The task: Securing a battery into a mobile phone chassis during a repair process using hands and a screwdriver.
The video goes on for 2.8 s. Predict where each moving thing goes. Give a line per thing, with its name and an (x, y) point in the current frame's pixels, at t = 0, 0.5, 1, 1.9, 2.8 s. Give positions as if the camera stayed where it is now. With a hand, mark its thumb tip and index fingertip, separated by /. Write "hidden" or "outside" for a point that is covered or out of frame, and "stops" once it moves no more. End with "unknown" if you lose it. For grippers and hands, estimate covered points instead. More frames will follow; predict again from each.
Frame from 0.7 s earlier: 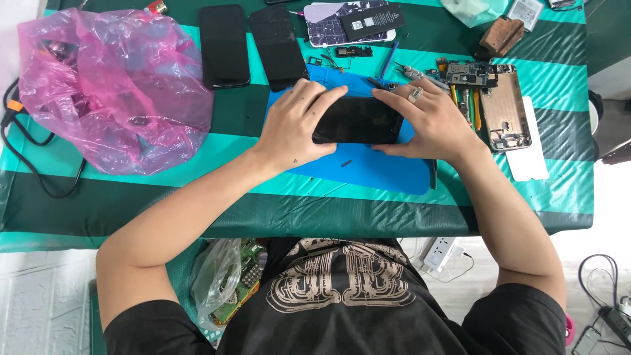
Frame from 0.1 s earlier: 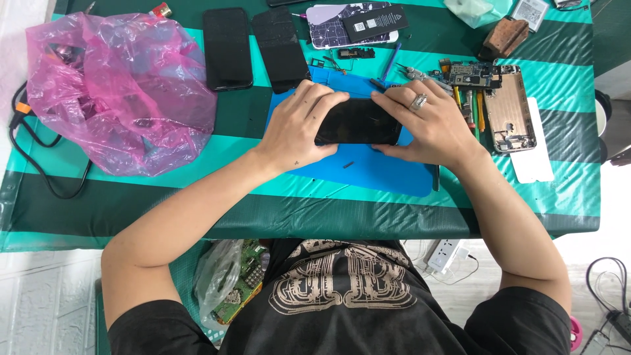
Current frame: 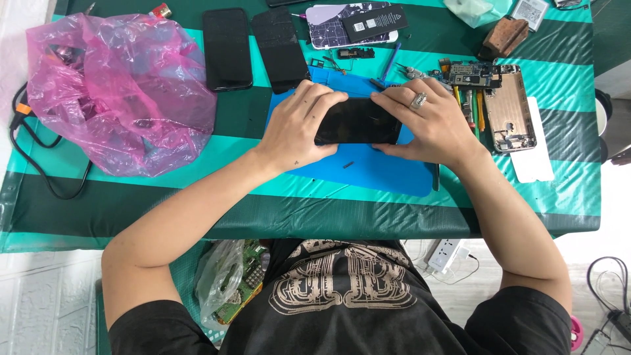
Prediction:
black smartphone: (358, 121) (355, 103) (350, 103) (345, 94) (344, 95)
left hand: (335, 133)/(348, 98) (334, 118)/(336, 85) (332, 114)/(327, 91) (325, 105)/(322, 85) (330, 114)/(318, 79)
right hand: (371, 140)/(371, 95) (382, 117)/(406, 69) (382, 118)/(399, 98) (385, 114)/(396, 87) (390, 114)/(393, 108)

